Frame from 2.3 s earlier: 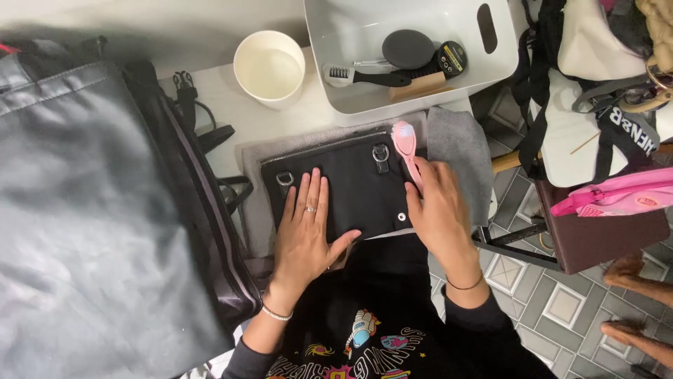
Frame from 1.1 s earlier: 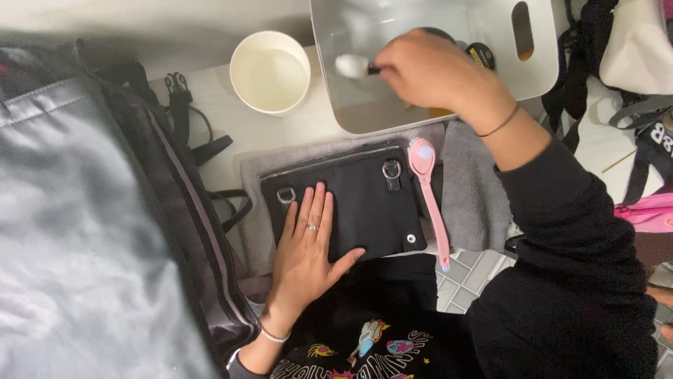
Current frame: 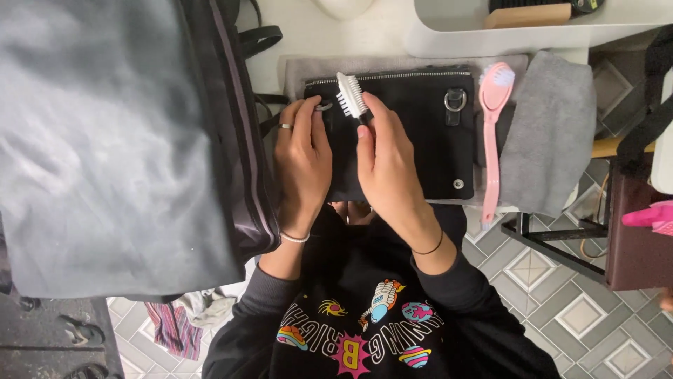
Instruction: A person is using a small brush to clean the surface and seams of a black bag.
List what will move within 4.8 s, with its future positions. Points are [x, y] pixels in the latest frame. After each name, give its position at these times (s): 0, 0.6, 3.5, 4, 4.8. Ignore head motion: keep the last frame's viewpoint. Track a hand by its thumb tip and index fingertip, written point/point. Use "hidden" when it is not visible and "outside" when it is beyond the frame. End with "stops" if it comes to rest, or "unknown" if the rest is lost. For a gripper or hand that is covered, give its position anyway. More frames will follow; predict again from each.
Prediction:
black-handled brush with white head: [363, 116] [359, 126] outside stops
clear toothbrush: hidden hidden outside outside [369, 132]
left hand: [318, 108]/[321, 94] [312, 111]/[316, 97] [345, 109]/[346, 87] [344, 112]/[338, 94] [329, 105]/[329, 91]
right hand: [362, 125]/[364, 94] [357, 136]/[354, 113] outside outside [381, 145]/[367, 123]

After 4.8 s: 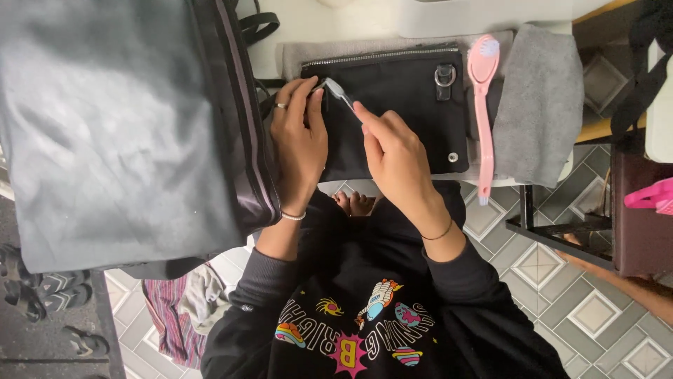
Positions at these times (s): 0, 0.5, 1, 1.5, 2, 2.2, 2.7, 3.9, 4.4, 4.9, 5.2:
clear toothbrush: [353, 107] [364, 115] [355, 132] [354, 108] [357, 95] [367, 92] [443, 115] [496, 144] [476, 112] [481, 166] [478, 106]
left hand: [317, 90]/[317, 78] [317, 88]/[316, 78] [316, 87]/[316, 79] [314, 89]/[315, 79] [316, 89]/[315, 81] [318, 89]/[316, 81] [326, 91]/[319, 82] [454, 93]/[456, 70] [443, 90]/[447, 77] stops
right hand: [368, 127]/[354, 107] [373, 133]/[359, 114] [364, 133]/[355, 125] [366, 122]/[357, 108] [364, 116]/[353, 98] [370, 115]/[361, 96] [442, 133]/[438, 114] [491, 169]/[496, 147] [475, 140]/[480, 116] [480, 181]/[484, 158] [481, 128]/[480, 105]

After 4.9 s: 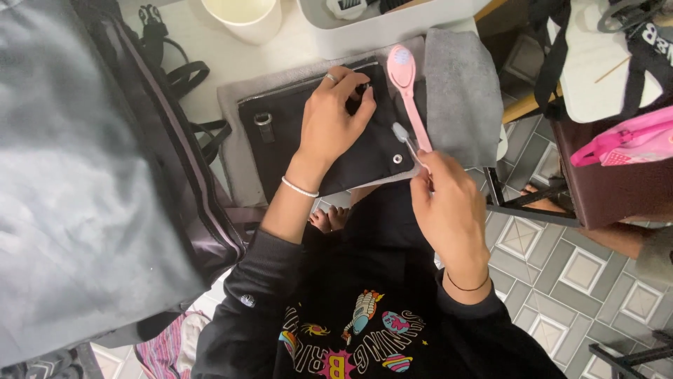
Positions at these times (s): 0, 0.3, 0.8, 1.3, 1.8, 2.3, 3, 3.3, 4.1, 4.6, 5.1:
clear toothbrush: [417, 157] [400, 103] [403, 121] [412, 131] [402, 131] [391, 150] [416, 145] [406, 145] [414, 139] [377, 136] [382, 135]
left hand: [368, 93]/[366, 82] [367, 92]/[362, 82] [368, 90]/[362, 80] [367, 91]/[362, 80] [371, 88]/[367, 78] [369, 86]/[365, 77] [371, 85]/[366, 76] [374, 93]/[366, 74] [358, 82]/[361, 72] [365, 80]/[365, 63] [360, 73]/[361, 59]
right hand: [421, 171]/[418, 148] [409, 122]/[402, 102] [413, 139]/[407, 118] [420, 153]/[415, 133] [417, 151]/[408, 133] [408, 163]/[400, 141] [422, 168]/[419, 145] [417, 166]/[411, 147] [413, 165]/[409, 143] [385, 165]/[379, 131] [389, 170]/[384, 136]

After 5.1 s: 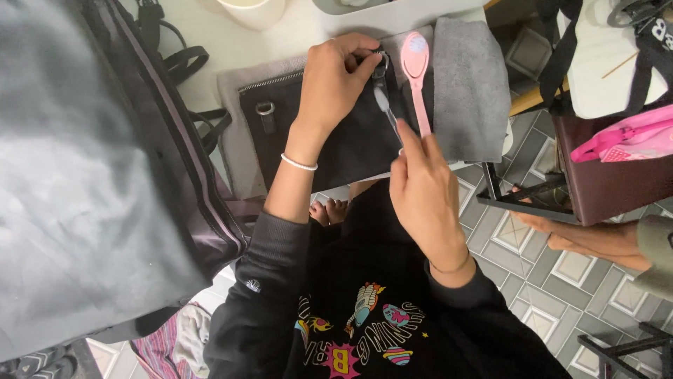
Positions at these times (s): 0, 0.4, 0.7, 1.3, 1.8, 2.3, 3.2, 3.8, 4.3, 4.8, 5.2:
clear toothbrush: [395, 125] [410, 142] [414, 156] [400, 147] [413, 164] [393, 156] [339, 189] [356, 195] [420, 185] [394, 165] [352, 127]
left hand: [373, 62]/[374, 47] [370, 62]/[369, 49] [367, 67]/[371, 52] [354, 190]/[322, 147] [319, 213]/[302, 191] [310, 216]/[294, 197] [282, 212]/[267, 194] [295, 207]/[279, 187] [344, 181]/[335, 150] [355, 162]/[333, 143] [351, 157]/[315, 116]
right hand: [401, 162]/[397, 127] [424, 173]/[415, 141] [423, 186]/[412, 156] [406, 173]/[393, 147] [421, 189]/[405, 167] [395, 182]/[380, 157] [354, 210]/[336, 190] [375, 211]/[361, 189] [431, 202]/[423, 178] [412, 186]/[404, 159] [365, 154]/[349, 129]

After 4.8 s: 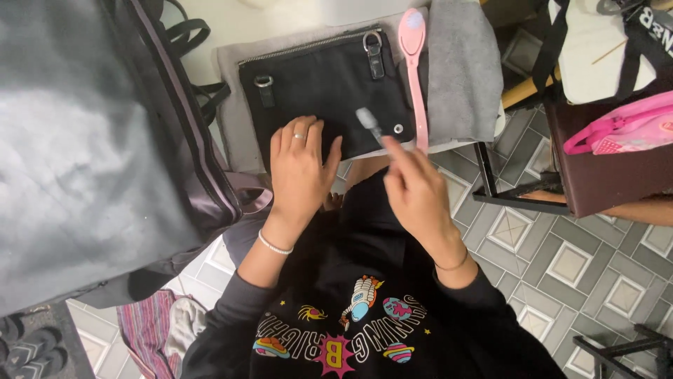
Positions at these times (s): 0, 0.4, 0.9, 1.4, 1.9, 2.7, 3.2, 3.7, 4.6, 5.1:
clear toothbrush: [383, 141] [341, 103] [356, 89] [368, 123] [357, 96] [301, 138] [304, 98] [316, 118] [283, 131] [341, 156]
left hand: [344, 139]/[323, 121] [341, 136]/[306, 94] [340, 133]/[300, 90] [343, 136]/[301, 91] [341, 201]/[309, 152] [297, 180]/[276, 161] [297, 128]/[277, 125] [284, 130]/[275, 127] [302, 149]/[226, 132] [318, 158]/[237, 133]
right hand: [400, 163]/[391, 134] [354, 130]/[339, 105] [372, 113]/[360, 85] [387, 139]/[375, 110] [368, 127]/[356, 99] [323, 143]/[299, 123] [320, 114]/[303, 95] [325, 131]/[309, 114] [297, 150]/[282, 124] [357, 167]/[333, 150]

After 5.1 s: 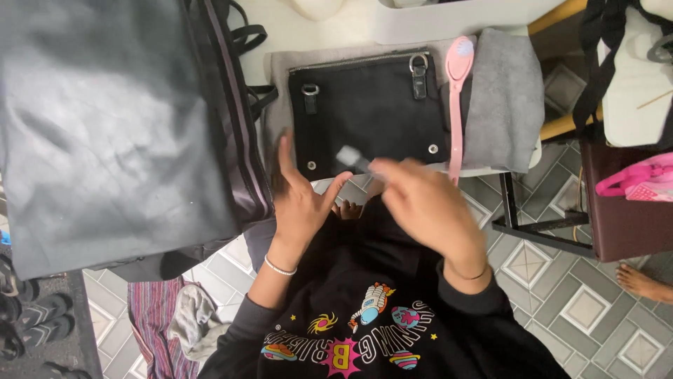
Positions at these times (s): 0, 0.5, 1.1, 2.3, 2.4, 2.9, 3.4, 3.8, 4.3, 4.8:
clear toothbrush: [376, 171] [431, 143] [427, 133] [419, 99] [423, 122] [422, 115] [428, 146] [444, 123] [419, 140] [424, 167]
left hand: [352, 170]/[282, 137] [382, 124]/[372, 80] [385, 130]/[370, 80] [382, 135]/[364, 80] [383, 136]/[364, 80] [383, 135]/[365, 80] [383, 136]/[365, 81] [382, 136]/[365, 80] [379, 126]/[367, 82] [352, 182]/[342, 151]
right hand: [390, 183]/[369, 164] [439, 162]/[427, 137] [434, 156]/[429, 126] [425, 130]/[425, 97] [425, 148]/[426, 117] [424, 143]/[427, 112] [432, 166]/[434, 136] [448, 148]/[449, 120] [425, 172]/[417, 142] [426, 192]/[419, 163]

